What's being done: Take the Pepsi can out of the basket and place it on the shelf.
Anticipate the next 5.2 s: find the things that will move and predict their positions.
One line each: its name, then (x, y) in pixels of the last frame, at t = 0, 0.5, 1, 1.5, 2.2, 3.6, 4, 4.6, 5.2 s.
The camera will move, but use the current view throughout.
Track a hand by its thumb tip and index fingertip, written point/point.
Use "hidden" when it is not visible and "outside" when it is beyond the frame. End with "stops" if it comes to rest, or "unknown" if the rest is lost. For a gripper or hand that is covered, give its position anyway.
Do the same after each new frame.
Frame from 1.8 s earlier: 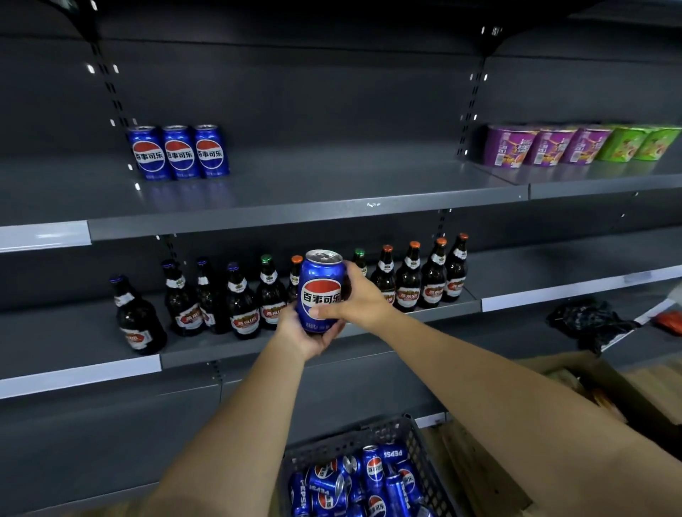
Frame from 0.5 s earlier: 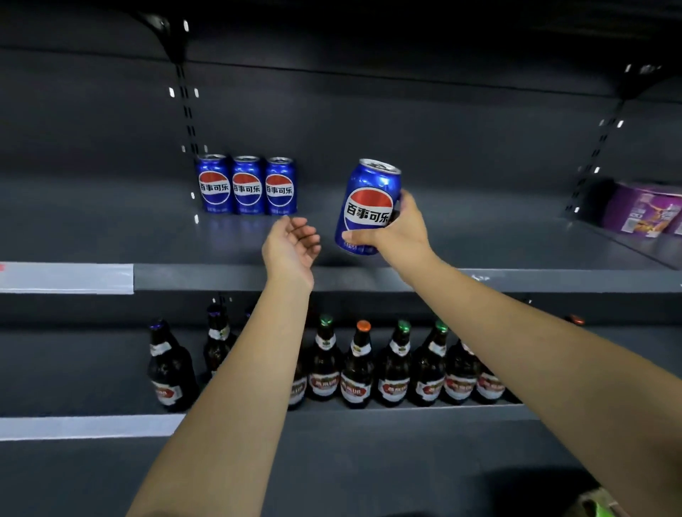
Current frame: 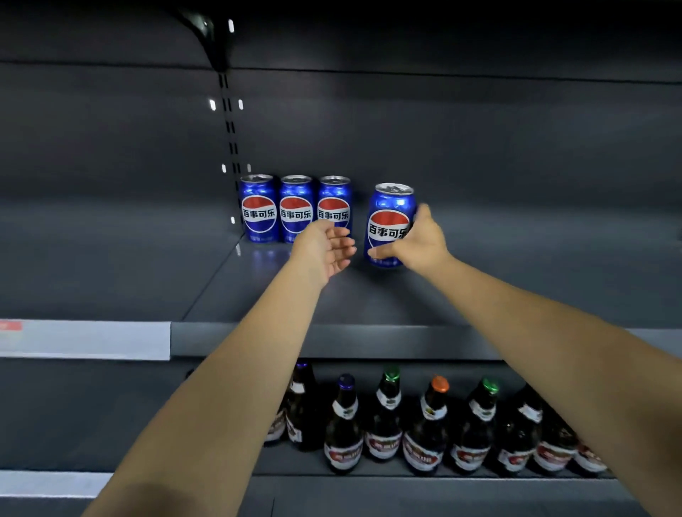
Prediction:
blue Pepsi can: (390, 225) (373, 212) (372, 208) (373, 208) (372, 208) (377, 214) stops
left hand: (332, 227)/(347, 235) (349, 227)/(359, 237) (356, 232)/(361, 241) (353, 234)/(360, 240) (370, 235)/(376, 242) outside outside outside outside
right hand: (367, 252)/(401, 218) (359, 236)/(382, 209) (356, 230)/(382, 204) (359, 232)/(384, 208) (376, 223)/(404, 198) outside outside outside outside

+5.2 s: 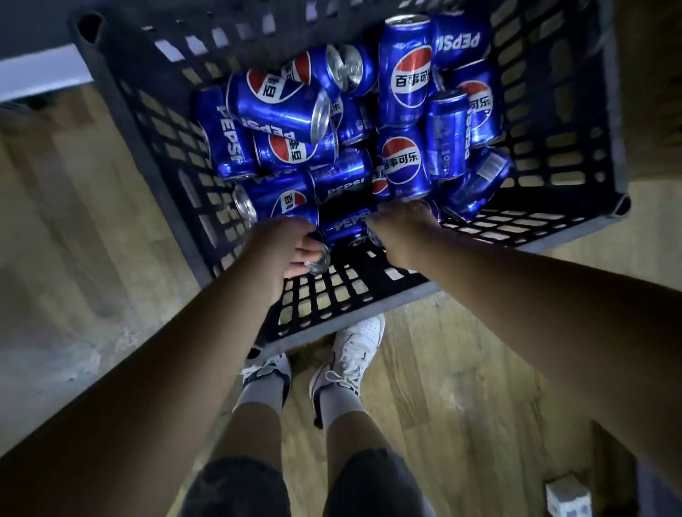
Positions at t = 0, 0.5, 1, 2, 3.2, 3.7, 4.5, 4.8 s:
blue Pepsi can: (401, 221) (404, 213) (382, 207) hidden hidden hidden hidden hidden
left hand: (307, 227)/(319, 230) (333, 211)/(346, 213) (281, 195)/(304, 195) unknown
right hand: (389, 244)/(371, 217) (383, 238)/(363, 215) (357, 227)/(361, 171) unknown

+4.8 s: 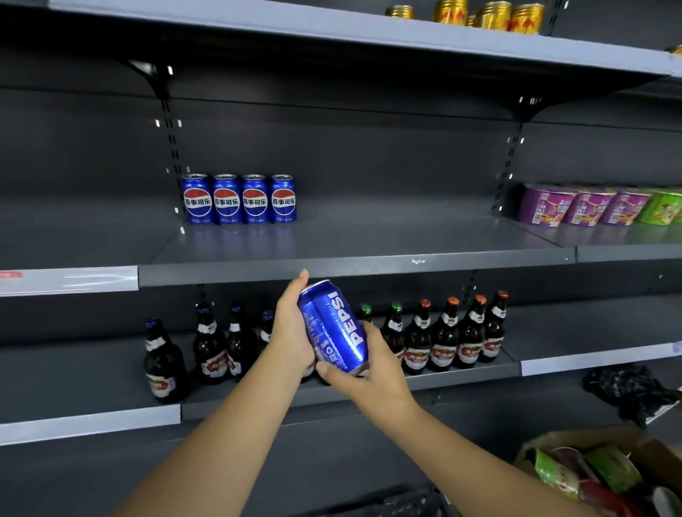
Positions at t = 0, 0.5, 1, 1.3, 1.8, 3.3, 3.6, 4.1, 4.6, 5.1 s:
blue Pepsi can: (334, 327) (336, 335) (342, 350) (344, 343) (341, 353) (300, 203) (302, 206) (304, 201) stops
left hand: (312, 269)/(340, 296) (316, 273)/(345, 294) (324, 292)/(340, 315) (316, 275)/(343, 306) (313, 281)/(345, 306) (266, 208)/(272, 211) (278, 211)/(284, 214) (279, 213)/(283, 212) (285, 216)/(290, 216) (285, 219)/(291, 219)
right hand: (314, 366)/(339, 331) (326, 345)/(334, 337) (332, 377)/(334, 341) (317, 369)/(337, 337) (335, 408)/(326, 373) (283, 226)/(302, 217) (287, 228)/(307, 219) (292, 221)/(313, 213) (298, 218)/(320, 206) (300, 229)/(323, 219)

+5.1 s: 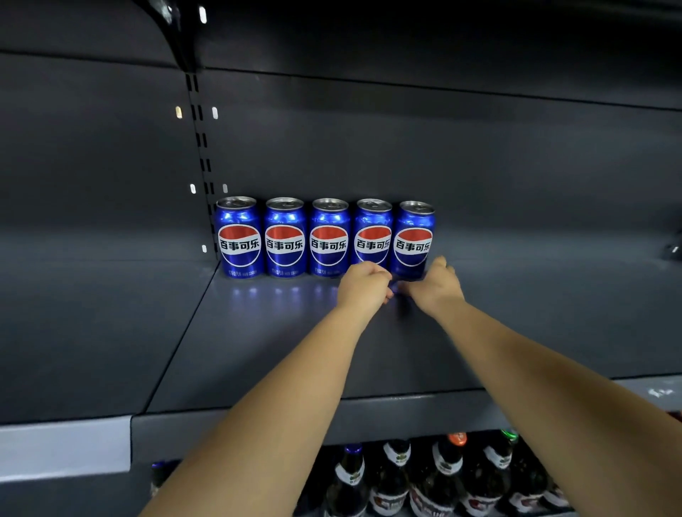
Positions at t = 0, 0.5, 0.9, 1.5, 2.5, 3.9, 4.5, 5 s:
left hand: (382, 277)/(393, 280) (427, 306)/(417, 292) (507, 404)/(487, 370) outside outside outside outside outside
right hand: (394, 286)/(427, 268) (432, 335)/(436, 291) (530, 438)/(518, 360) outside outside outside outside outside

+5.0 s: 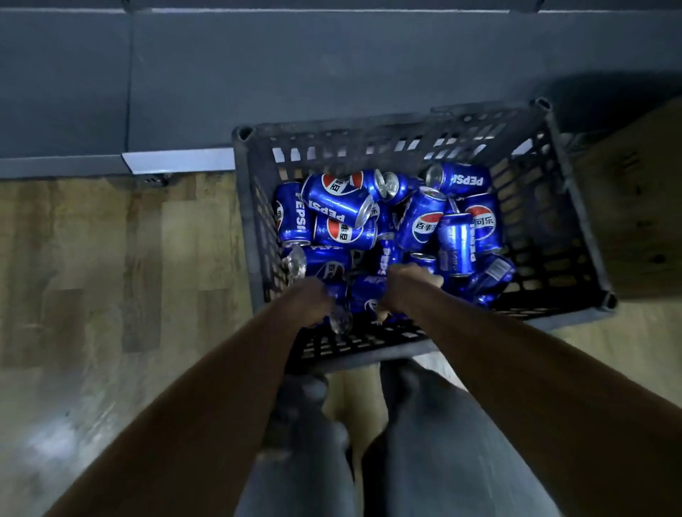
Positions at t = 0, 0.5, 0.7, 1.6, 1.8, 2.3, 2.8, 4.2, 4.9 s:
blue Pepsi can: (378, 295) (460, 267) hidden hidden hidden hidden hidden hidden hidden
left hand: (332, 297)/(327, 303) (323, 329)/(340, 348) unknown
right hand: (379, 318)/(393, 280) (473, 350)/(467, 209) unknown

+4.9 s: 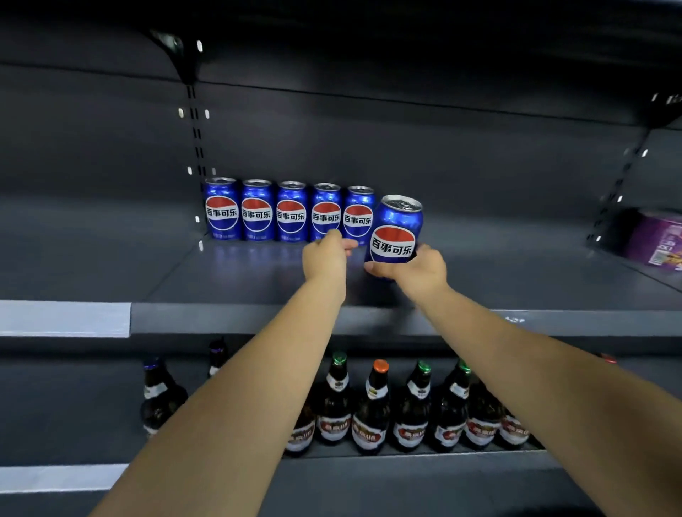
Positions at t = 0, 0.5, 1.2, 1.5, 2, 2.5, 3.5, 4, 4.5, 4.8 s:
blue Pepsi can: (393, 236) (390, 227) (395, 220) (392, 218) stops
left hand: (335, 238)/(351, 242) (356, 235)/(363, 236) (366, 236)/(369, 234) (364, 235)/(368, 234) (366, 236)/(371, 234) (365, 235)/(369, 230) (401, 253)/(405, 255) (432, 347)/(442, 353) (409, 398)/(427, 402) (392, 450)/(413, 455)
right hand: (363, 266)/(393, 250) (370, 247)/(392, 238) (373, 238)/(418, 222) (386, 242)/(402, 234) (403, 246)/(402, 232) (399, 247)/(401, 231) (410, 261)/(408, 264) (451, 340)/(436, 325) (438, 398)/(410, 390) (417, 468)/(386, 456)

